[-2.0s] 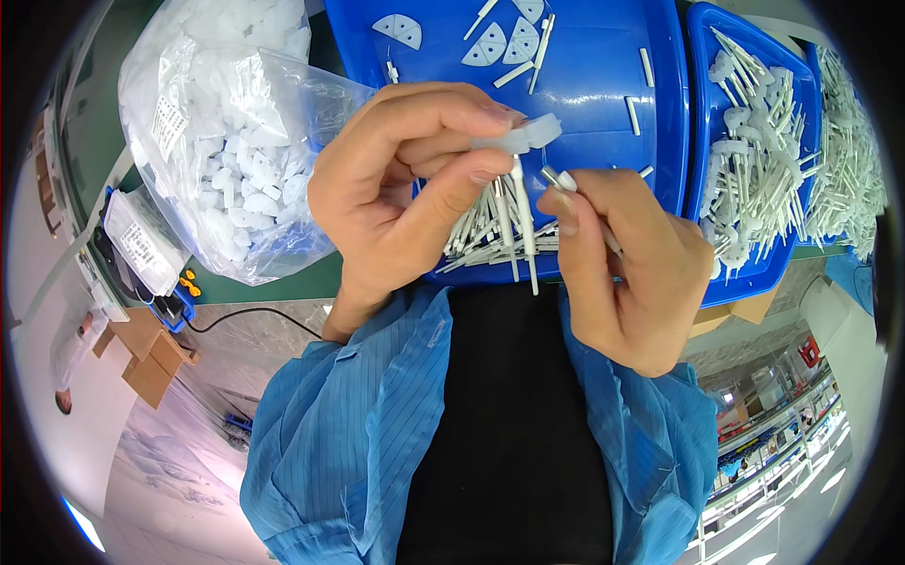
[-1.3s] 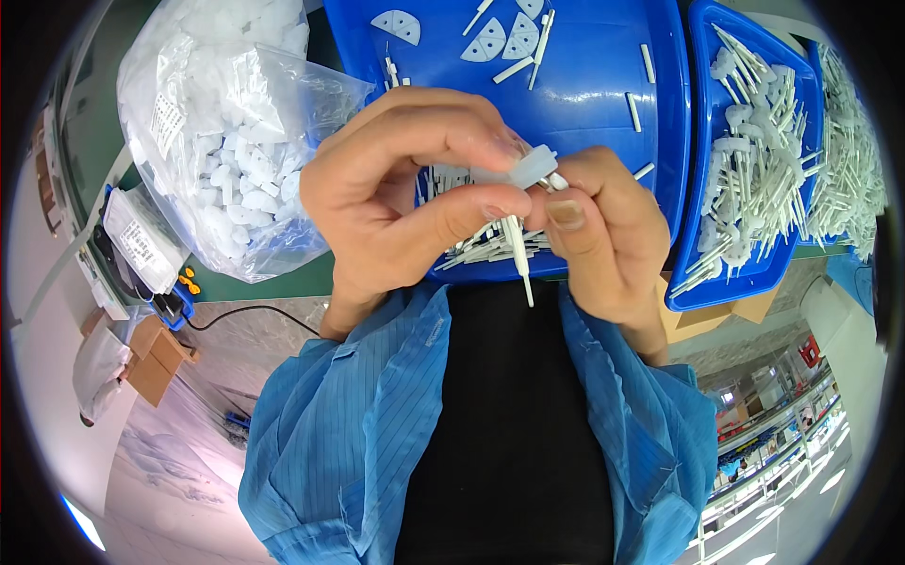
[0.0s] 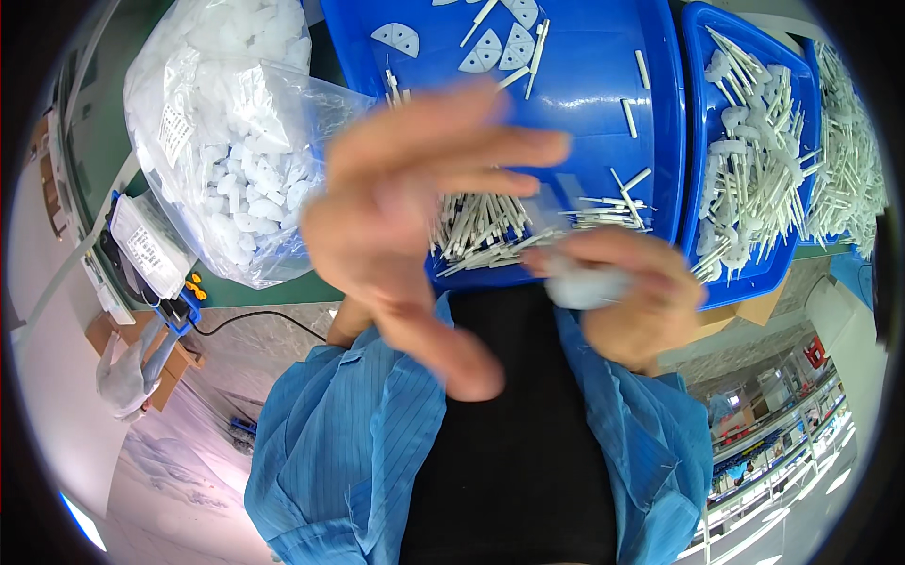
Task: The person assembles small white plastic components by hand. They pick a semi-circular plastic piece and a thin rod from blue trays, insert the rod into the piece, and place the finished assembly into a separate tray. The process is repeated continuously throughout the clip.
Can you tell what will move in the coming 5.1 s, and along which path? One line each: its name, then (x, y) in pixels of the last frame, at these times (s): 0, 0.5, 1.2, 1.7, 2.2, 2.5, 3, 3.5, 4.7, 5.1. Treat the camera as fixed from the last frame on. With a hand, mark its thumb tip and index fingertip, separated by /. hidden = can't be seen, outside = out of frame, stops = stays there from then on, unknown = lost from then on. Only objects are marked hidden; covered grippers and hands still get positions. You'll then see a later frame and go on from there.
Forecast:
white semicircular plastic piece: hidden (445, 44) (494, 119) (530, 151) (572, 193) stops
white semicircular plastic piece: hidden hidden hidden hidden (504, 123) (496, 93) (496, 124) (484, 104) (497, 193) (521, 192)
thin white rod with metal tip: (537, 58) (537, 58) (505, 94) (544, 132) (603, 137) (583, 140) (549, 149) (504, 151) (502, 209) hidden
left hand: (505, 276)/(468, 137) (410, 59)/(404, 31) (475, 141)/(479, 117) (510, 154)/(504, 110) (497, 137)/(514, 100) (474, 101)/(480, 66) (474, 143)/(482, 91) (456, 126)/(452, 71) (486, 212)/(454, 178) (498, 217)/(467, 176)
right hand: (667, 268)/(603, 231) (786, 136)/(757, 93) (532, 112)/(545, 98) (541, 148)/(550, 126) (589, 145)/(580, 125) (561, 137)/(556, 110) (506, 149)/(513, 122) (502, 171)/(508, 168) (490, 228)/(492, 219) (483, 219)/(500, 199)

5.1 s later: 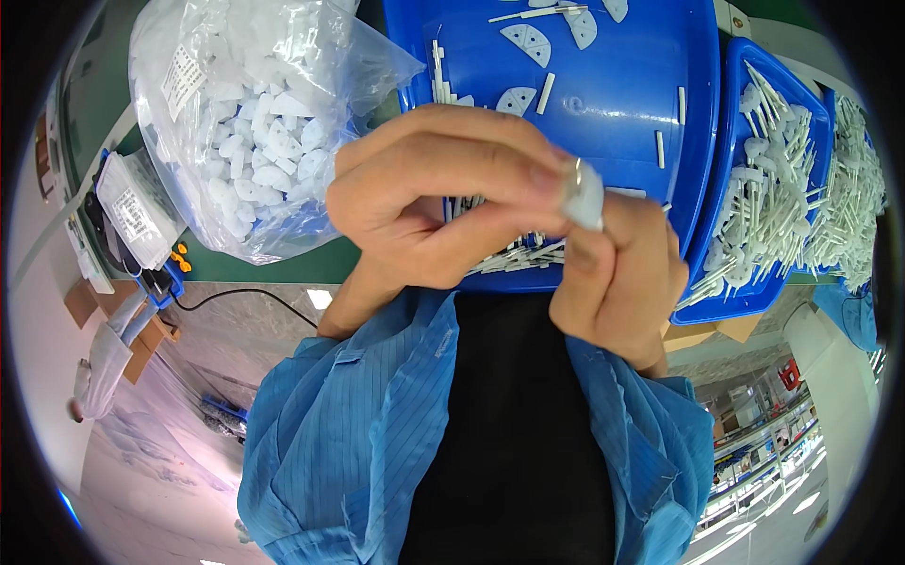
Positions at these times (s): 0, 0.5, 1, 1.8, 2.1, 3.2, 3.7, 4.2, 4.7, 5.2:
white semicircular plastic piece: (583, 195) (552, 157) (554, 176) (507, 104) (518, 109) (562, 142) (559, 174) (556, 202) (553, 173) (561, 205)
thin white rod with metal tip: hidden hidden hidden (502, 197) (501, 197) (544, 215) (537, 249) hidden hidden hidden
thin white rod with metal tip: hidden hidden hidden (531, 199) (661, 200) (583, 172) (579, 192) hidden hidden hidden
left hand: (555, 217)/(539, 171) (565, 211)/(557, 122) (548, 212)/(558, 206) (469, 124)/(477, 69) (474, 112)/(489, 83) (540, 165)/(529, 120) (550, 213)/(522, 148) (555, 262)/(544, 155) (541, 221)/(529, 151) (541, 229)/(527, 163)
right hand: (537, 216)/(557, 198) (545, 198)/(552, 159) (551, 188)/(543, 163) (564, 227)/(564, 205) (631, 201)/(642, 173) (560, 192)/(565, 178) (545, 210)/(552, 184) (530, 227)/(550, 192) (546, 208)/(555, 180) (602, 139)/(579, 124)

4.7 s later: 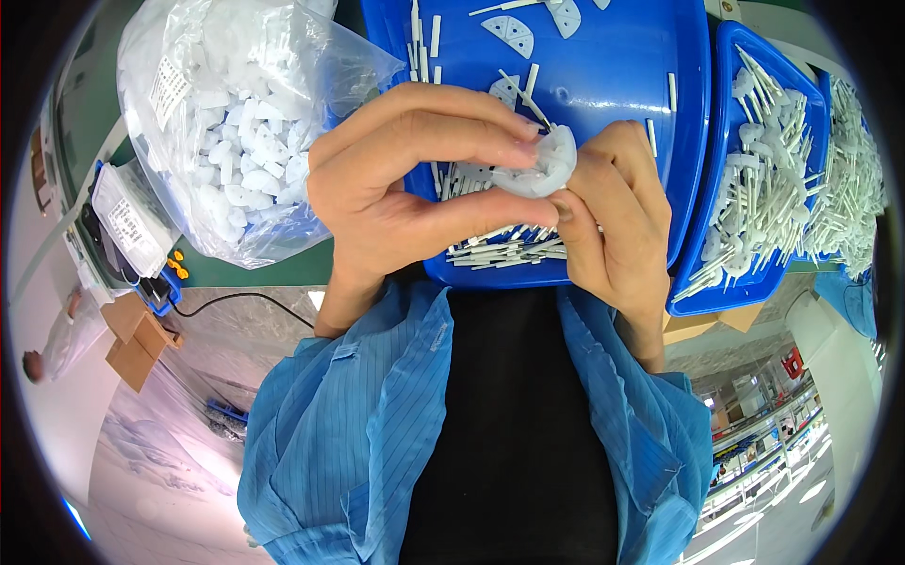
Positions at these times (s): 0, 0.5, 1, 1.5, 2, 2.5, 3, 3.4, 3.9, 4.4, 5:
white semicircular plastic piece: (540, 165) (547, 197) (498, 96) (527, 125) (534, 145) (522, 145) (529, 142) (541, 138) (526, 145) (552, 169) (554, 148)
thin white rod with metal tip: hidden hidden (475, 196) (493, 200) hidden hidden hidden hidden hidden hidden hidden
thin white rod with metal tip: hidden hidden (508, 189) (524, 205) (529, 224) (533, 222) (531, 225) (548, 210) (582, 196) (603, 204) (587, 198)
thin white rod with metal tip: hidden hidden hidden (576, 193) (584, 205) (583, 204) (584, 211) (594, 214) hidden hidden hidden
left hand: (529, 214)/(513, 143) (528, 223)/(509, 155) (461, 115)/(466, 78) (493, 150)/(484, 99) (498, 169)/(486, 125) (496, 173)/(487, 122) (506, 168)/(490, 111) (530, 177)/(511, 116) (533, 188)/(459, 93) (545, 213)/(506, 132) (542, 182)/(509, 130)
right hand: (535, 201)/(542, 172) (591, 130)/(567, 114) (581, 187)/(594, 158) (545, 179)/(556, 174) (544, 196)/(555, 182) (533, 200)/(553, 184) (536, 197)/(557, 189) (563, 193)/(569, 191) (525, 188)/(543, 152) (534, 188)/(554, 167) (519, 190)/(549, 168)

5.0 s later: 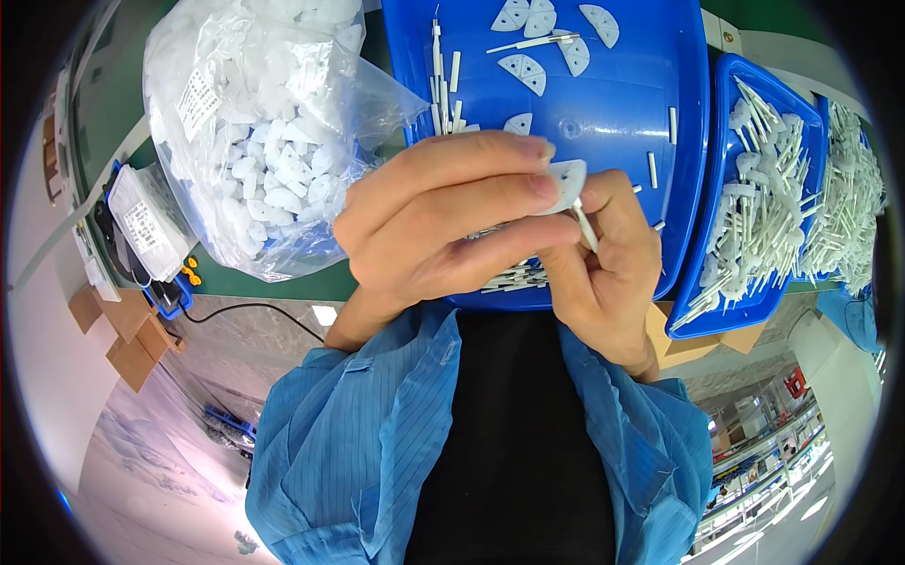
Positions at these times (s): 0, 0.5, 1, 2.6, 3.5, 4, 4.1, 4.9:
white semicircular plastic piece: (559, 185) (532, 182) (538, 229) hidden hidden hidden hidden hidden
thin white rod with metal tip: (587, 230) (536, 255) (527, 303) hidden hidden hidden hidden hidden
thin white rod with metal tip: hidden (563, 201) (563, 239) hidden hidden hidden hidden hidden
white semicircular plastic piece: hidden hidden hidden (591, 81) (571, 89) (562, 119) (556, 117) (547, 135)
thin white rod with metal tip: hidden hidden hidden (697, 198) (631, 185) (596, 189) (597, 188) (562, 197)
left hand: (548, 214)/(520, 171) (533, 220)/(517, 171) (532, 255)/(521, 209) (586, 100)/(586, 77) (559, 107)/(564, 71) (540, 142)/(538, 101) (532, 143)/(528, 103) (516, 144)/(520, 113)
right hand: (526, 221)/(554, 201) (543, 224)/(548, 205) (535, 250)/(551, 230) (698, 234)/(709, 208) (618, 203)/(615, 180) (571, 189)/(582, 187) (569, 188)/(580, 186) (557, 205)/(562, 183)

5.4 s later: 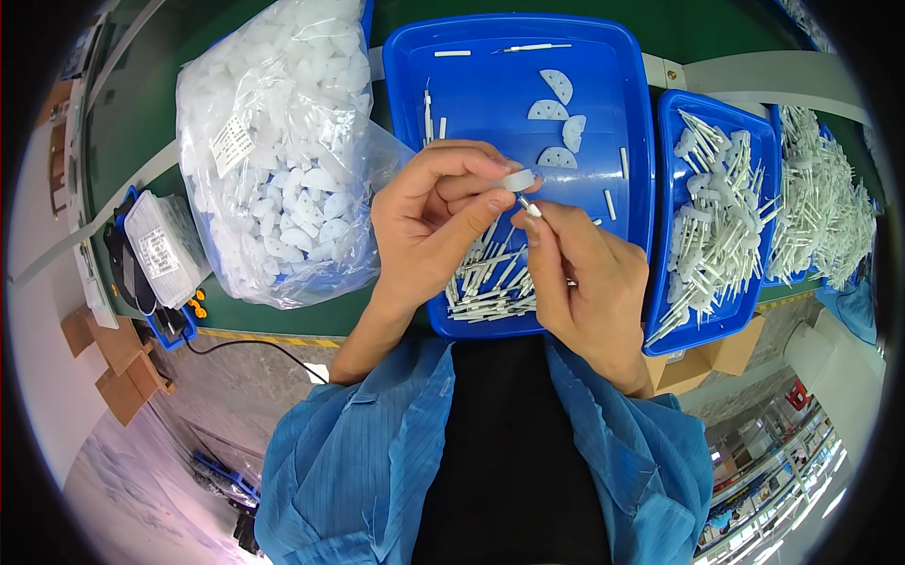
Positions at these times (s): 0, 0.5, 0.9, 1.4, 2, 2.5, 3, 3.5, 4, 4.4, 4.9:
white semicircular plastic piece: (516, 181) (510, 222) (506, 239) (502, 229) (493, 234) (514, 228) (504, 221) (480, 229) (446, 179) (451, 172) (459, 180)
thin white rod with metal tip: (536, 215) (524, 236) (516, 258) hidden hidden hidden hidden hidden (450, 244) (450, 231) (460, 241)
left hand: (498, 194)/(498, 167) (494, 224)/(484, 210) (487, 240)/(473, 224) (514, 262)/(497, 204) (499, 259)/(486, 212) (514, 258)/(511, 252) (510, 243)/(478, 211) (484, 248)/(462, 217) (419, 184)/(425, 158) (426, 172)/(431, 149) (432, 184)/(436, 163)
right hand: (529, 227)/(534, 215) (510, 258)/(510, 247) (485, 261)/(506, 245) (506, 256)/(508, 228) (504, 255)/(499, 229) (514, 235)/(504, 242) (514, 252)/(517, 195) (513, 279)/(508, 232) (504, 272)/(506, 258) (503, 275)/(502, 246) (515, 273)/(520, 256)

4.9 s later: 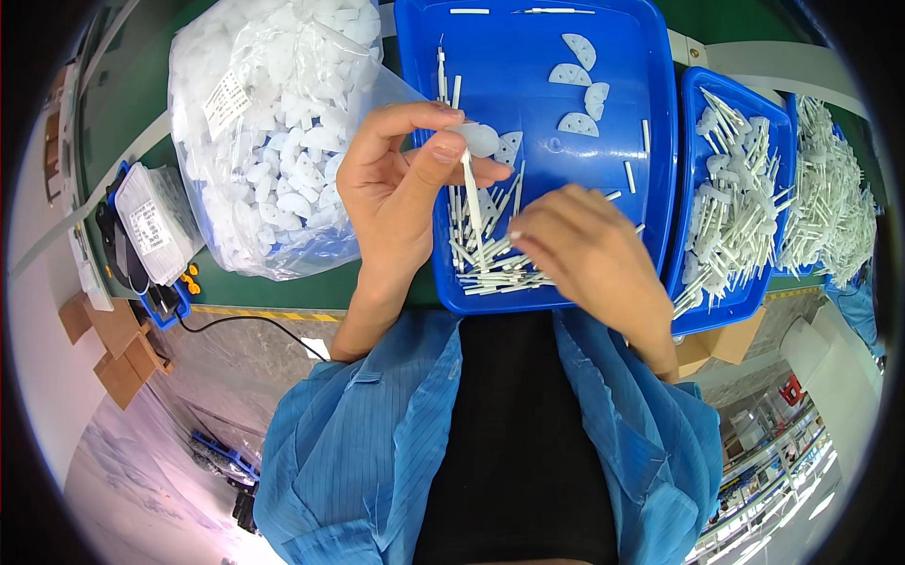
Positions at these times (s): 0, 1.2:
white semicircular plastic piece: (474, 138) (507, 174)
thin white rod with metal tip: (474, 205) (493, 239)
thin white rod with metal tip: (515, 236) (525, 194)
left hand: (444, 142)/(448, 120) (500, 199)/(490, 162)
right hand: (527, 244)/(534, 225) (503, 207)/(515, 190)

